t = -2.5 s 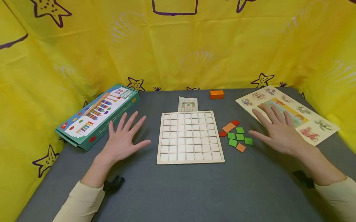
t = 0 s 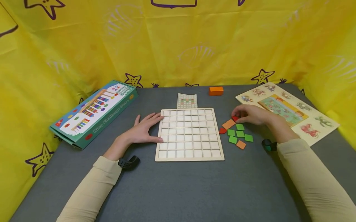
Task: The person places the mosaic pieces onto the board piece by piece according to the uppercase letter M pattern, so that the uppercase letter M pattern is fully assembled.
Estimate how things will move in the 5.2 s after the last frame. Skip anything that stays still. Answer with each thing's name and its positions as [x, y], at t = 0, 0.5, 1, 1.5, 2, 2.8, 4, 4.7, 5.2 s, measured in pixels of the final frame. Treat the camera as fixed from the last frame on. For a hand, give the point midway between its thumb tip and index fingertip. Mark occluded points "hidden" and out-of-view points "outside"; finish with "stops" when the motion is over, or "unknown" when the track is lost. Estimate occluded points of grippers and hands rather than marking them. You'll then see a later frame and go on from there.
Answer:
red quarter-circle mosaic piece: [235, 118] [235, 118] [235, 117] [234, 117] [235, 117] [212, 113] [180, 120] [174, 124] [173, 125]
right hand: [233, 120] [234, 119] [234, 117] [235, 117] [234, 117] [212, 114] [179, 121] [172, 125] [172, 126]

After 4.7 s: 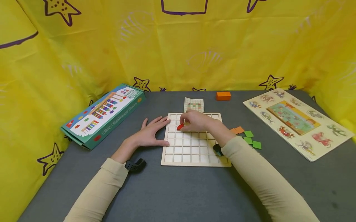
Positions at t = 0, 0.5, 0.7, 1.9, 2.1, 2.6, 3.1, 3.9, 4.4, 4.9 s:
right hand: [179, 129] [179, 130] [179, 130] [191, 122] [197, 122] [206, 127] [216, 130] [227, 138] stops

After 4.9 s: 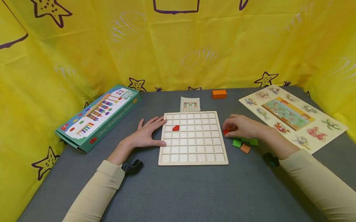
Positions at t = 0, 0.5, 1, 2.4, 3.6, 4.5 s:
green square mosaic piece: [235, 136] [235, 136] [235, 136] [235, 136] [233, 130] [197, 125]
right hand: [224, 135] [225, 134] [224, 133] [233, 128] [231, 132] [195, 127]

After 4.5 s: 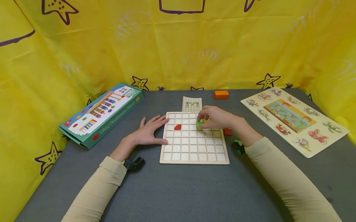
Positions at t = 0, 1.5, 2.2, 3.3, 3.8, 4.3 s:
green square mosaic piece: [199, 125] [185, 127] stops
right hand: [197, 126] [184, 127] [203, 122] [228, 123] [229, 127] [229, 129]

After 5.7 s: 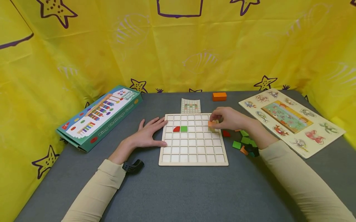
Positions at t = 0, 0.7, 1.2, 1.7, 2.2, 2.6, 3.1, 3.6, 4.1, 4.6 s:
orange square mosaic piece: [212, 124] [197, 127] [192, 128] stops
right hand: [210, 125] [195, 128] [190, 130] [190, 130] [190, 130] [193, 127] [207, 124] [221, 125] [230, 126] [238, 131]

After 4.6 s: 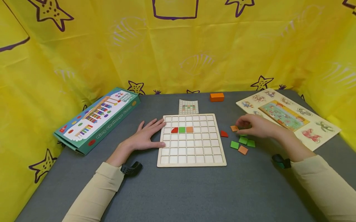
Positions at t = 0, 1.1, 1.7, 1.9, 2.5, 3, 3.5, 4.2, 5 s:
green square mosaic piece: [243, 134] [242, 133] [243, 131] [241, 129] [226, 125] [213, 125] [201, 128] [197, 129] [197, 129]
right hand: [235, 131] [242, 134] [243, 133] [240, 131] [225, 127] [212, 127] [200, 130] [196, 131] [205, 129]

